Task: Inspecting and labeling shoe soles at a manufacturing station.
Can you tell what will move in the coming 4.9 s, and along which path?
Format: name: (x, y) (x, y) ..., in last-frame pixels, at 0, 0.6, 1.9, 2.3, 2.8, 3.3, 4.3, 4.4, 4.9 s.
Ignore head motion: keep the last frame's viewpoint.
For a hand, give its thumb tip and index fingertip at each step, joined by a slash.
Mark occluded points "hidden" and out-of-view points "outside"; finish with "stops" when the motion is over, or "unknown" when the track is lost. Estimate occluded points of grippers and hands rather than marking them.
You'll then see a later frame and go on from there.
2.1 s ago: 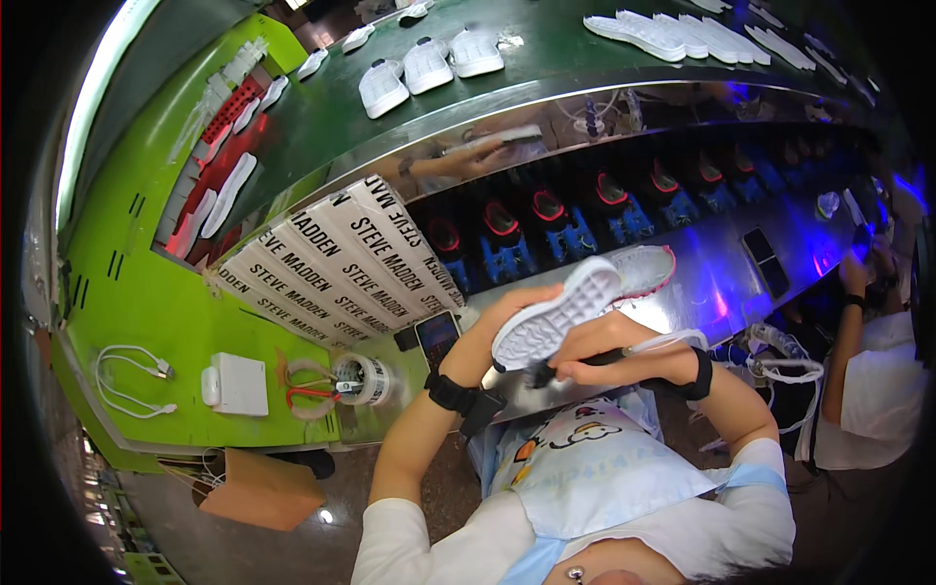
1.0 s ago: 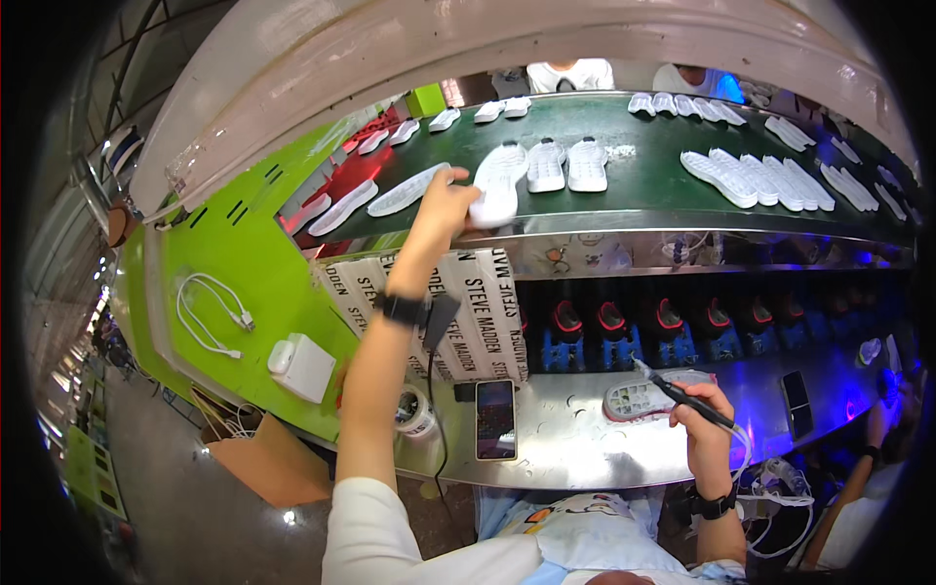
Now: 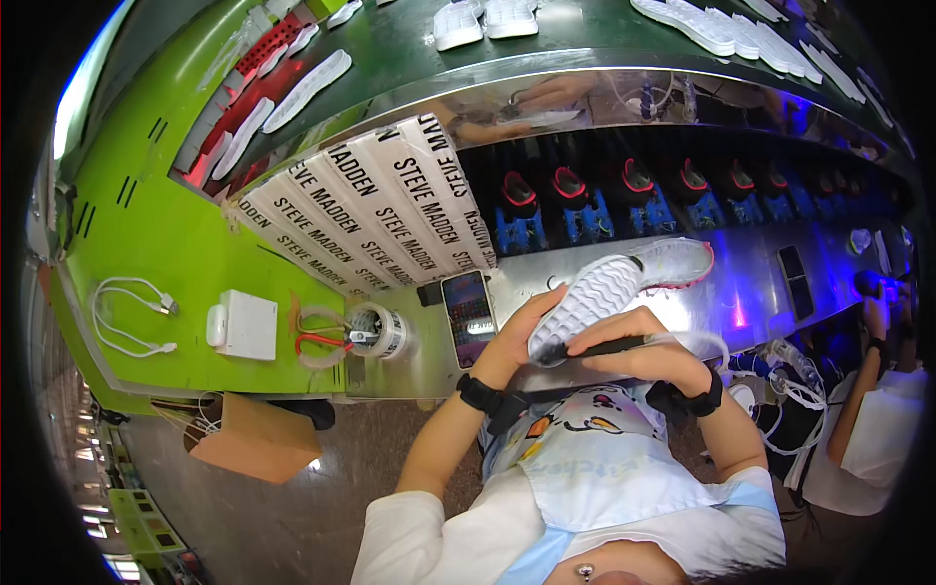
black brush with tube: (592, 350) (618, 323) (666, 329) (705, 286) (684, 300) (694, 288) (691, 282) (682, 282) (615, 325)
white shoe sole: (585, 307) (568, 302) (599, 296) (316, 82) (294, 93) stops
white shoe sole: (458, 25) (458, 25) (458, 25) (458, 25) (458, 25) (458, 25) (489, 29) (517, 181) (585, 299)
left hand: (552, 279)/(584, 288) (544, 297)/(576, 278) (603, 280)/(615, 287) (358, 115)/(395, 85) (466, 315)/(474, 306) (403, 274)/(418, 268) (439, 45)/(446, 37) (471, 181)/(476, 157) (545, 287)/(577, 285)
right hand: (596, 363)/(577, 351) (605, 334)/(597, 313) (663, 328)/(655, 330) (762, 284)/(717, 296) (726, 291)/(700, 292) (733, 288)/(703, 284) (689, 295)/(681, 270) (684, 295)/(675, 267) (600, 327)/(599, 305)

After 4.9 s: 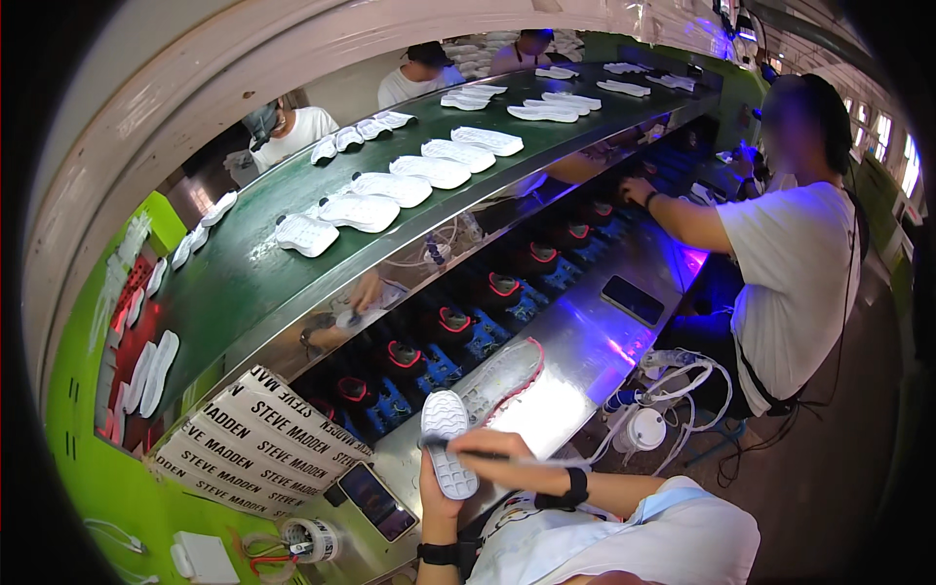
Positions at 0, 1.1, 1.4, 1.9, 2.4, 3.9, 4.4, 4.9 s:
black brush with tube: (475, 452) (483, 431) (467, 476) (474, 472) (484, 453) (472, 473) (474, 487) (503, 457)
white shoe sole: (449, 443) (436, 437) (435, 441) (417, 439) (445, 437) (159, 375) stops
white shoe sole: (304, 234) (304, 234) (304, 234) (304, 234) (304, 234) (456, 459) (445, 449) (473, 473)
left hand: (417, 449)/(442, 434) (403, 443)/(433, 417) (418, 447)/(439, 419) (393, 432)/(428, 408) (432, 435)/(450, 424) (426, 466)/(449, 449) (415, 450)/(441, 434) (438, 449)/(471, 451)
right hand: (465, 460)/(453, 445) (483, 455)/(467, 446) (463, 468)/(449, 458) (462, 467)/(458, 477) (484, 470)/(476, 470) (471, 474)/(460, 465) (475, 496)/(459, 493) (511, 472)/(492, 470)

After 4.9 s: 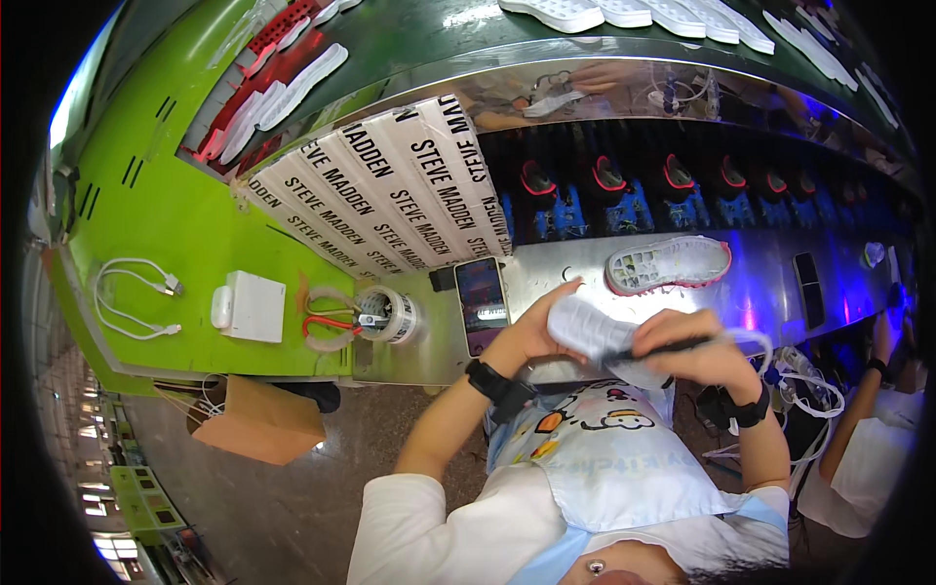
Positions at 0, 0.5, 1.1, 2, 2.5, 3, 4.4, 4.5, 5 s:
black brush with tube: (655, 350) (620, 315) (645, 361) (713, 290) (728, 277) (666, 282) (630, 294) (633, 294) (616, 338)
white shoe sole: (603, 339) (577, 293) (609, 290) (272, 97) stops
white shoe sole: (553, 12) (553, 12) (553, 12) (553, 12) (500, 21) (618, 283) (588, 304) (594, 293) (575, 270)
left hand: (582, 292)/(611, 315) (550, 288)/(593, 272) (583, 267)/(619, 278) (468, 35)/(493, 30) (490, 14)/(470, 21) (599, 315)/(589, 319) (560, 309)/(592, 292) (560, 294)/(591, 280) (540, 265)/(586, 259)
right hand: (651, 369)/(638, 356) (600, 344)/(592, 329) (623, 364)/(612, 361) (733, 280)/(708, 279) (722, 296)/(723, 259) (665, 292)/(655, 263) (631, 304)/(624, 277) (630, 302)/(633, 273) (606, 347)/(593, 326)

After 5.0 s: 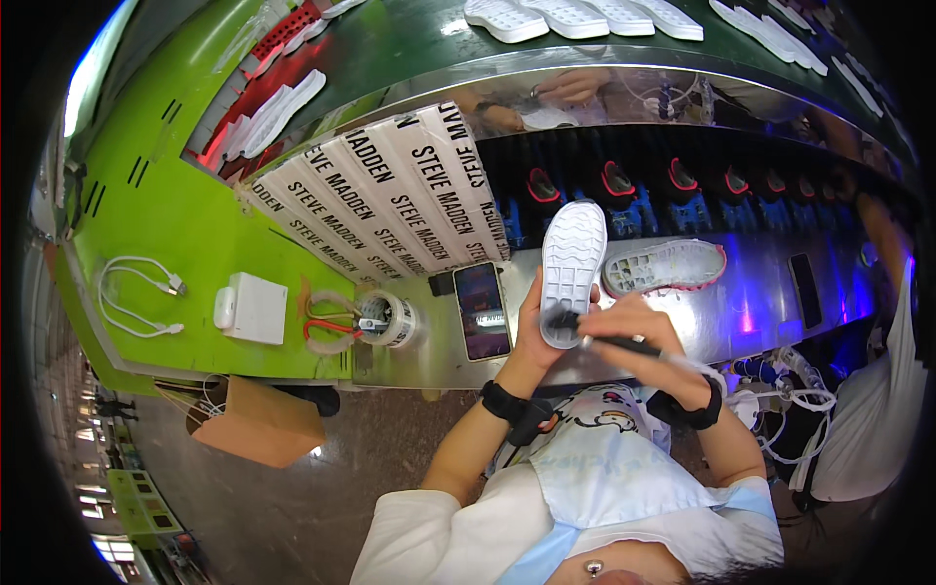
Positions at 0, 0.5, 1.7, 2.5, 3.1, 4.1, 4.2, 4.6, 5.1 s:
black brush with tube: (611, 339) (632, 383) (608, 348) (699, 293) (714, 277) (608, 332) (607, 356) (638, 367) (591, 334)
white shoe sole: (570, 273) (589, 353) (577, 278) (612, 280) (284, 104) stops
white shoe sole: (506, 18) (506, 18) (506, 18) (506, 18) (425, 35) (571, 278) (594, 298) (584, 337) (585, 271)
left hand: (537, 269)/(581, 263) (611, 316)/(614, 344) (553, 265)/(595, 272) (613, 256)/(630, 264) (419, 42)/(403, 49) (533, 273)/(572, 268) (558, 275)/(593, 283) (589, 287)/(602, 314) (552, 268)/(596, 253)
right hand: (602, 348)/(589, 327) (637, 395)/(619, 388) (599, 346)/(590, 356) (702, 294)/(691, 299) (707, 287)/(712, 263) (596, 348)/(584, 330) (608, 373)/(589, 360) (637, 376)/(621, 368) (585, 348)/(575, 329)

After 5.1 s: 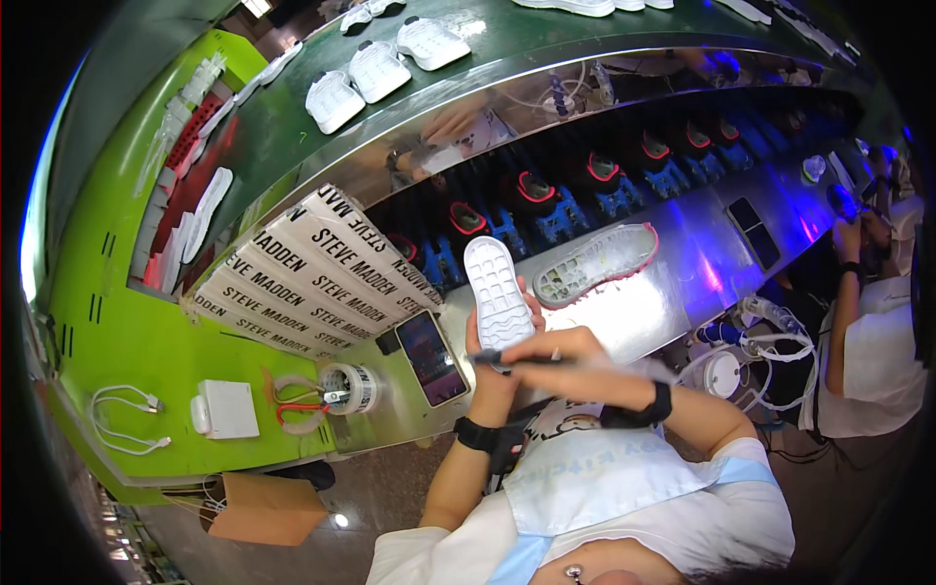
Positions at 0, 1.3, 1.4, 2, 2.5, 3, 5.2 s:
black brush with tube: (524, 358) (620, 313) (650, 285) (644, 290) (543, 341) (558, 378) (644, 262)
white shoe sole: (499, 301) (435, 236) (264, 185) (181, 243) stops
white shoe sole: (335, 101) (335, 101) (335, 101) (360, 205) (504, 315) (550, 335) (308, 187)
left hand: (477, 303)/(514, 276) (405, 225)/(459, 209) (307, 180)/(345, 152) (347, 209)/(351, 183) (476, 321)/(504, 306) (534, 304)/(552, 311) (343, 197)/(380, 170)
right hand: (522, 373)/(507, 359) (640, 301)/(618, 314) (675, 268)/(644, 284) (626, 314)/(614, 286) (538, 352)/(526, 336) (559, 385)/(537, 381) (653, 253)/(631, 272)

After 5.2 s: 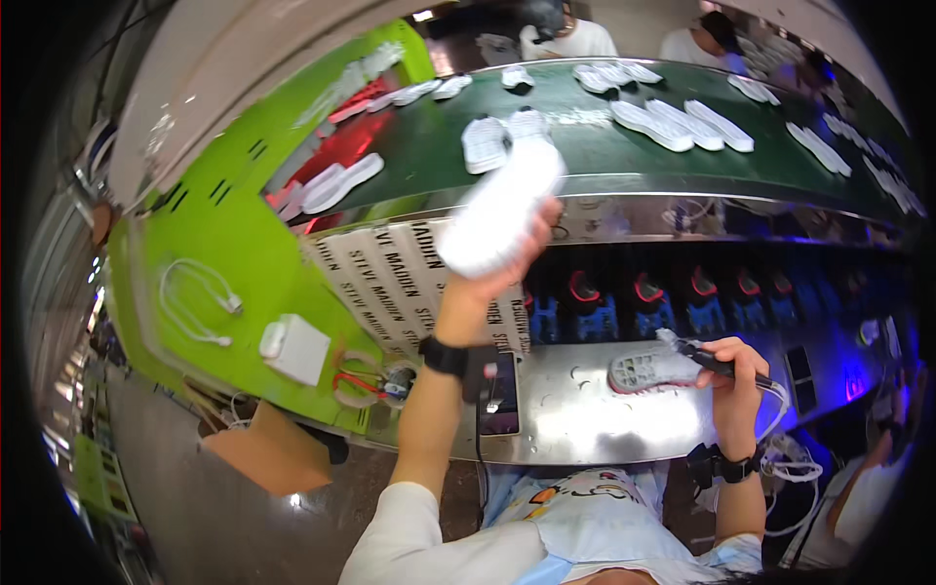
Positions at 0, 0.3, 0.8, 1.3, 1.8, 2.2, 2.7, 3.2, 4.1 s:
black brush with tube: (714, 363) (695, 366) (685, 377) (596, 423) (607, 441) (635, 398) (599, 427) (628, 423) (689, 361)
white shoe sole: (503, 208) (368, 170) stops
white shoe sole: (484, 143) (484, 143) (582, 371) (584, 384) (613, 403) (594, 370) (574, 368) (616, 379) (381, 171)
left hand: (503, 227)/(542, 220) (443, 147)/(423, 150) (549, 381)/(585, 356) (554, 381)/(583, 379) (599, 371)/(614, 382) (563, 358)/(601, 352) (550, 364)/(586, 352) (599, 361)/(614, 374) (440, 168)/(469, 163)
right hand: (722, 357)/(702, 368) (715, 357)/(700, 355) (682, 388)/(679, 368) (587, 428)/(582, 414) (607, 457)/(592, 446) (629, 410)/(624, 390) (587, 422)/(579, 422) (614, 430)/(609, 430) (707, 350)/(686, 356)

